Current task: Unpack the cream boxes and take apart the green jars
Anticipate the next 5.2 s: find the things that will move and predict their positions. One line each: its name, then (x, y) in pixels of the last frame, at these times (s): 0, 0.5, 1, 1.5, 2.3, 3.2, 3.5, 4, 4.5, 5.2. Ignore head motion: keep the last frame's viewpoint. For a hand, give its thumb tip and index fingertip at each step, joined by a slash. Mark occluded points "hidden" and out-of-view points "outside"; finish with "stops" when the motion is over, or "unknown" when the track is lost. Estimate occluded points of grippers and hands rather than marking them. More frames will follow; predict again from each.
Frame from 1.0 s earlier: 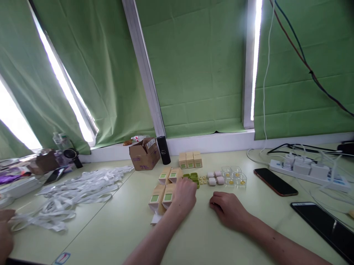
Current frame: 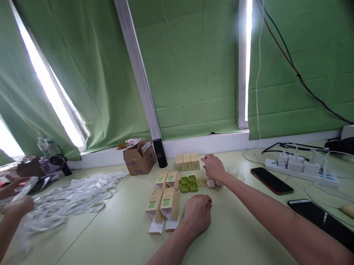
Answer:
cream carton with green label: (195, 162) (195, 162) (195, 163) (211, 185) (213, 199) (212, 196) (212, 190) (210, 189) (209, 190) (214, 192)
left hand: (209, 206)/(211, 205) (209, 207)/(212, 207) (208, 206)/(211, 205) (196, 193)/(199, 185) (201, 203)/(203, 185) (213, 206)/(207, 191) (208, 200)/(207, 186) (206, 197)/(211, 189) (209, 199)/(215, 189) (209, 202)/(213, 189)
right hand: (206, 166)/(202, 163) (201, 166)/(195, 158) (198, 163)/(197, 160) (214, 186)/(213, 174) (225, 197)/(222, 191) (223, 193)/(221, 192) (219, 188)/(219, 192) (222, 197)/(219, 182) (221, 201)/(217, 182) (226, 195)/(220, 182)

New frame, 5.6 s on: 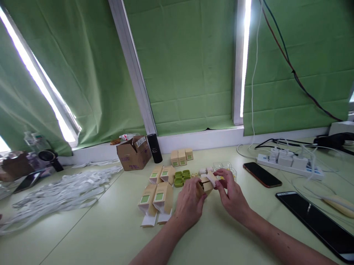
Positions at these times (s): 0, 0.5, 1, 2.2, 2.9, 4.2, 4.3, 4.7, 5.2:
cream carton with green label: (206, 185) (207, 187) (204, 184) (201, 184) (200, 184) (189, 179) (188, 179) (187, 176) (191, 177)
green jar lid with white inner cup: hidden (203, 187) (204, 186) (209, 183) (215, 199) (221, 206) (216, 195) (208, 191) (208, 194)
left hand: (203, 195)/(201, 181) (205, 196)/(205, 178) (201, 195)/(201, 175) (201, 192)/(203, 176) (198, 190)/(203, 174) (189, 184)/(187, 167) (189, 183)/(185, 166) (186, 178)/(179, 168) (186, 178)/(187, 173)
right hand: (217, 181)/(215, 173) (227, 182)/(215, 172) (219, 186)/(210, 181) (213, 180)/(214, 184) (213, 185)/(217, 190) (217, 196)/(215, 199) (215, 188)/(214, 192) (209, 185)/(205, 187) (208, 188)/(205, 191)

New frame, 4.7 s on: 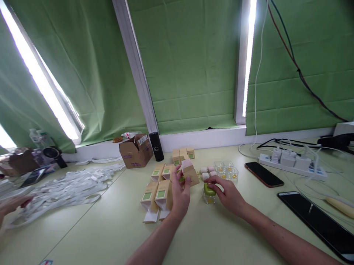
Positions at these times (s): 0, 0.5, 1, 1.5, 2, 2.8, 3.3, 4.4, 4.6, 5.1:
cream carton with green label: (189, 174) (193, 175) (191, 175) (201, 181) (208, 176) (208, 174) (207, 175) (209, 173) stops
green jar lid with white inner cup: (210, 189) (210, 192) (208, 201) stops
left hand: (188, 176)/(181, 166) (188, 176)/(189, 171) (186, 176)/(190, 172) (191, 177)/(193, 171) (194, 179)/(195, 170) (203, 185)/(200, 172) (205, 187)/(199, 172) (202, 185)/(202, 173) stops
right hand: (210, 183)/(207, 185) (210, 186)/(207, 189) (209, 196)/(206, 197) (210, 185)/(205, 180) (213, 180)/(208, 177) (211, 181)/(210, 174) (209, 183)/(210, 175) (213, 180)/(212, 174) stops

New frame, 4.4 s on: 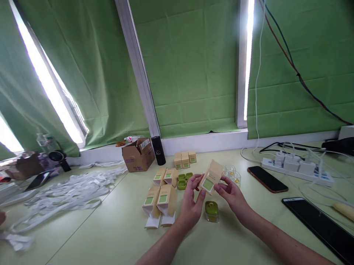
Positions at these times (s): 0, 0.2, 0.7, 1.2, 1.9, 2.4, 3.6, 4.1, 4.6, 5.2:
cream carton with green label: (211, 177) (212, 177) (213, 177) (214, 174) (216, 175) (212, 177) (214, 185) (205, 180) (208, 187) (191, 174)
left hand: (204, 189)/(204, 177) (205, 191)/(204, 177) (204, 192)/(203, 175) (205, 193)/(202, 175) (204, 201)/(211, 184) (201, 191)/(207, 189) (197, 183)/(199, 181) (199, 185)/(197, 183) (192, 187)/(200, 189) (189, 178)/(185, 183)
right hand: (215, 184)/(214, 178) (215, 184)/(215, 178) (216, 185)/(216, 176) (220, 180)/(218, 174) (221, 181)/(218, 175) (219, 181)/(213, 177) (218, 182)/(215, 182) (226, 182)/(221, 175) (220, 185)/(219, 177) (216, 182)/(215, 174)

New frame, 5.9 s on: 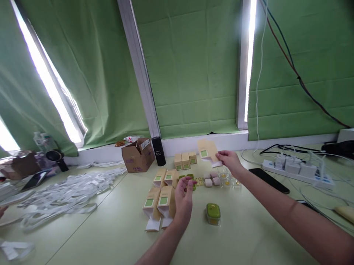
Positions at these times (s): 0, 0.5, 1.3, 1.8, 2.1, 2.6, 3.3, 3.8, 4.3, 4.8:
cream carton with green label: (209, 152) (216, 155) (224, 160) stops
green jar lid with white inner cup: (213, 211) (213, 211) (213, 211) (214, 210) (215, 205) (216, 188) (213, 192) (212, 188) (213, 192) (214, 193)
clear square jar base: (213, 219) (213, 219) (213, 219) (214, 218) (215, 213) (216, 193) (215, 196) (217, 188) stops
left hand: (192, 179)/(192, 180) (196, 182)/(196, 184) (200, 190)/(201, 188) (213, 226)/(214, 201) (216, 218)/(216, 201) (209, 182)/(212, 187) (213, 189)/(213, 190) (215, 196)/(210, 180) (216, 199)/(210, 186) (209, 195)/(215, 198)

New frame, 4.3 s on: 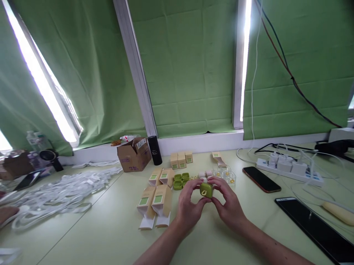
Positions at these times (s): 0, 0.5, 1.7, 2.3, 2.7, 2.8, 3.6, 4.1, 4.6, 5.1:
green jar lid with white inner cup: (206, 191) (206, 192) (190, 181) (193, 183) (194, 183) (194, 183) (200, 190) (203, 195) (207, 189) (206, 190)
clear square jar base: (207, 185) (208, 188) (207, 183) (234, 183) (234, 188) stops
left hand: (209, 197)/(203, 185) (202, 193)/(208, 196) (186, 177)/(184, 182) (189, 178)/(187, 183) (190, 179)/(187, 183) (190, 179)/(187, 183) (198, 184)/(193, 190) (201, 189)/(197, 192) (197, 181)/(198, 193) (208, 189)/(205, 183)
right hand: (211, 195)/(208, 184) (210, 197)/(207, 185) (211, 187)/(210, 187) (241, 183)/(237, 186) (247, 188)/(241, 190) (248, 188)/(241, 190) (212, 196)/(204, 184) (209, 200)/(203, 187) (212, 185)/(207, 188) (212, 185)/(208, 187)

